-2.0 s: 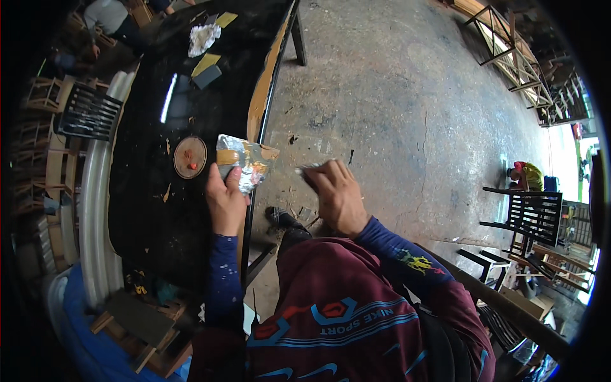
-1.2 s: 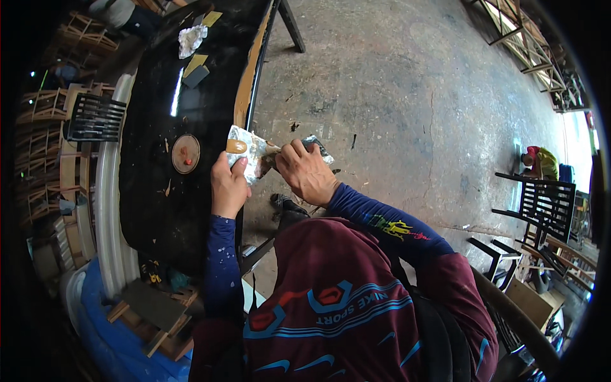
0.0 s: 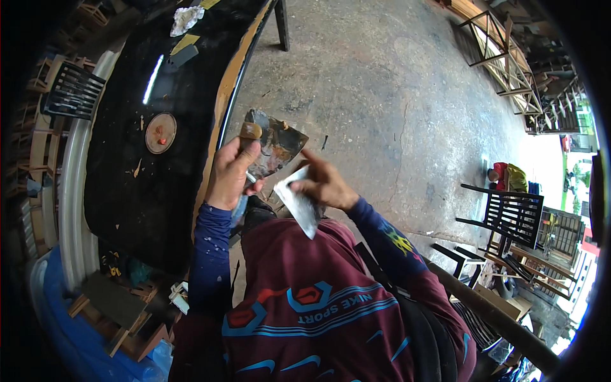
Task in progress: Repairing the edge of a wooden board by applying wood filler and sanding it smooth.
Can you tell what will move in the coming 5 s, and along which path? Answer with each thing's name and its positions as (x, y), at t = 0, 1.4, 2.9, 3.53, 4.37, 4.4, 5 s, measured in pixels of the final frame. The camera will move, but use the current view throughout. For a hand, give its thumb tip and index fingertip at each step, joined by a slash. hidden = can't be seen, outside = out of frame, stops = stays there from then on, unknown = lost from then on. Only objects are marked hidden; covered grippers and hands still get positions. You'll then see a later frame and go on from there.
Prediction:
putty knife with blue handle: (270, 145) (231, 240) (214, 259) (222, 261) (196, 268) (195, 264) (161, 218)
flat rectangular metal scraper: (300, 200) (267, 215) (238, 247) (243, 248) (192, 237) (191, 232) (188, 140)
left hand: (261, 142)/(266, 150) (221, 254)/(224, 241) (222, 270)/(220, 264) (226, 268)/(227, 266) (198, 273)/(200, 269) (196, 271)/(198, 266) (160, 226)/(163, 220)
right hand: (297, 178)/(295, 146) (262, 239)/(251, 228) (244, 266)/(235, 258) (244, 265)/(236, 254) (210, 266)/(191, 262) (210, 263)/(190, 259) (202, 160)/(181, 169)

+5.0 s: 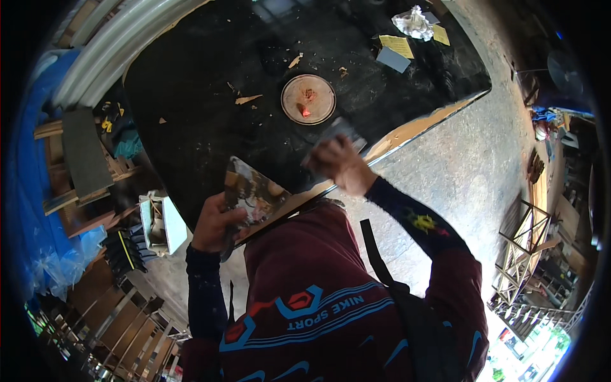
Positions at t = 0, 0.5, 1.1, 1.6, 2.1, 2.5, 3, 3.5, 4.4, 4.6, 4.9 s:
putty knife with blue handle: (251, 198) (255, 196) (255, 186) (247, 163) (221, 207) (206, 231) (232, 215) (246, 193) (320, 182) (329, 167) (327, 159)
flat rectangular metal scraper: (333, 145) (335, 99) (334, 96) (309, 114) (261, 160) (340, 140) (350, 113) (342, 106) (360, 116) (357, 116) (352, 117)
left hand: (247, 208)/(250, 200) (252, 208)/(254, 203) (254, 193)/(254, 189) (248, 169)/(246, 164) (221, 216)/(221, 207) (203, 237)/(208, 233) (228, 222)/(231, 217) (243, 200)/(243, 195) (308, 188)/(309, 174) (319, 174)/(312, 169) (316, 166)/(310, 153)
right hand: (326, 174)/(304, 162) (332, 128)/(314, 117) (336, 118)/(316, 114) (314, 144)/(283, 130) (272, 194)/(242, 188) (333, 161)/(312, 146) (341, 131)/(325, 115) (348, 121)/(329, 114) (346, 134)/(334, 120) (343, 135)/(333, 121) (343, 132)/(329, 118)

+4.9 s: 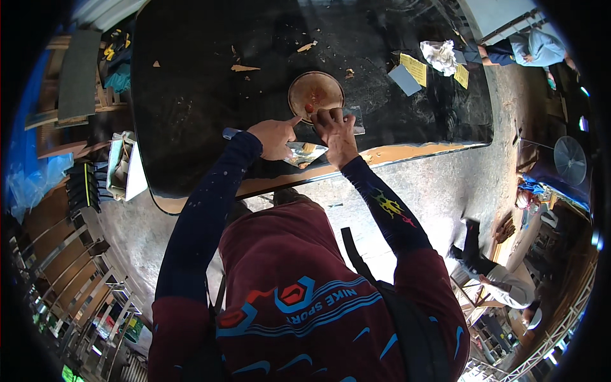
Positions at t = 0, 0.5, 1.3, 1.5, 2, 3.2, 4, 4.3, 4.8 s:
putty knife with blue handle: (301, 154) (292, 151) (187, 184) (179, 208) (148, 229) (154, 232) (163, 234) (158, 226) (164, 224)
flat rectangular metal scraper: (341, 121) (346, 117) (264, 135) (191, 180) (171, 227) (193, 230) (196, 269) (208, 262) (207, 231)
left hand: (286, 157)/(286, 143) (278, 151)/(272, 145) (182, 195)/(187, 183) (176, 220)/(178, 208) (148, 238)/(148, 228) (153, 238)/(155, 233) (159, 243)/(161, 236) (157, 236)/(159, 232) (162, 233)/(164, 226)
right hand: (326, 133)/(317, 114) (342, 132)/(325, 115) (266, 176)/(234, 168) (204, 213)/(173, 209) (184, 247)/(160, 243) (197, 250)/(170, 244) (207, 270)/(181, 253) (224, 259)/(200, 245) (206, 254)/(186, 248)

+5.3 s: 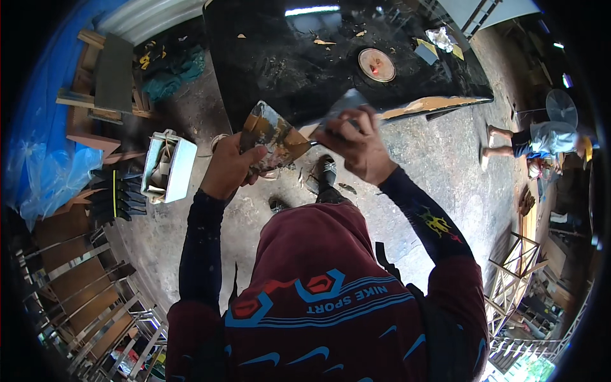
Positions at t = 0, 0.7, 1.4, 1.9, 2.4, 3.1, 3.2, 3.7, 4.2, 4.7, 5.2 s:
putty knife with blue handle: (271, 140) (279, 143) (281, 129) (275, 130) (288, 131) (331, 68) (327, 86) (346, 144) (348, 108) (356, 67) (348, 79)
flat rectangular metal scraper: (344, 115) (338, 125) (340, 133) (339, 108) (341, 117) (404, 141) (409, 136) (414, 119) (417, 128) (422, 121) (413, 123)
left hand: (269, 145)/(270, 146) (276, 148)/(277, 146) (274, 137)/(273, 135) (271, 140)/(271, 141) (285, 138)/(286, 139) (333, 72)/(326, 78) (328, 87)/(322, 92) (347, 144)/(342, 143) (349, 108)/(346, 110) (356, 66)/(355, 71) (350, 76)/(347, 85)
right hand: (339, 151)/(312, 138) (340, 159)/(316, 142) (333, 170)/(312, 154) (336, 155)/(310, 137) (342, 164)/(320, 142) (397, 149)/(400, 133) (411, 142)/(411, 132) (407, 125)/(415, 107) (410, 128)/(415, 114) (415, 120)/(420, 109) (406, 123)/(411, 111)

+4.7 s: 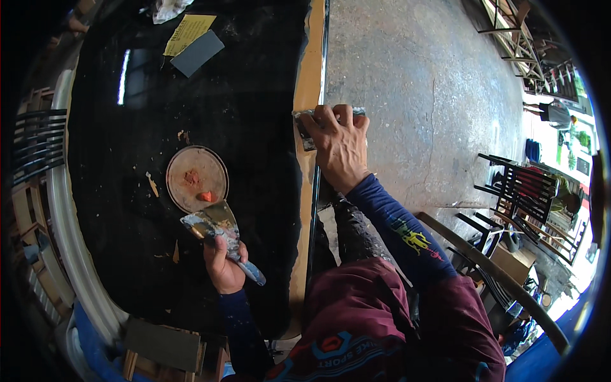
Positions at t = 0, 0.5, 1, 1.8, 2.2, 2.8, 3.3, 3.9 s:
putty knife with blue handle: (215, 229) (234, 243) (249, 246) (254, 263) (269, 252) (276, 248) stops
flat rectangular metal scraper: (327, 127) (325, 145) (320, 187) (340, 108) (338, 118) (333, 111) (332, 97) (346, 142)
left hand: (215, 235)/(221, 227) (232, 247)/(241, 243) (249, 248)/(253, 247) (252, 267)/(255, 264) (268, 258)/(271, 256) (275, 253)/(277, 252) stops
right hand: (321, 139)/(305, 115) (319, 157)/(302, 135) (325, 199)/(303, 179) (341, 117)/(318, 105) (348, 122)/(320, 117) (332, 108)/(316, 108) (344, 99)/(317, 103) (370, 145)/(329, 137)

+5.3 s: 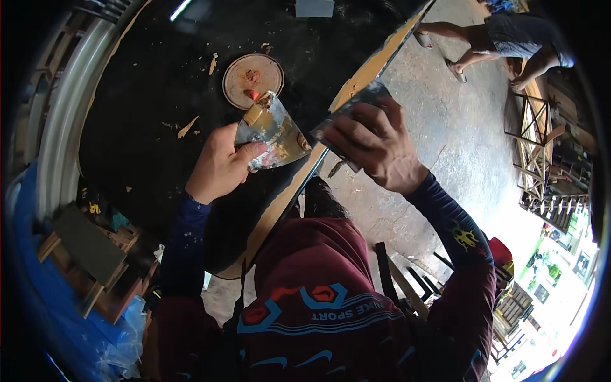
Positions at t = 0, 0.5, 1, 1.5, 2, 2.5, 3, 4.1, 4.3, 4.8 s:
putty knife with blue handle: (271, 137) (235, 129) (275, 151) (276, 148) (304, 139) (280, 151) (297, 152) (266, 153) (280, 154) (286, 142)
flat rectangular metal scraper: (351, 122) (369, 121) (366, 114) (363, 119) (355, 149) (361, 106) (351, 164) (364, 102) (368, 111) (369, 106)
left hand: (265, 143)/(262, 140) (232, 128)/(231, 135) (278, 152)/(268, 159) (277, 150)/(270, 156) (302, 144)/(297, 148) (278, 152)/(272, 159) (295, 157)/(289, 159) (267, 153)/(260, 161) (279, 155)/(271, 162) (288, 142)/(279, 149)
right hand: (352, 151)/(326, 131) (364, 137)/(358, 111) (358, 120)/(356, 97) (351, 122)/(347, 102) (354, 165)/(337, 149) (366, 113)/(350, 100) (352, 172)/(332, 146) (358, 117)/(355, 88) (360, 123)/(356, 96) (360, 112)/(354, 87)

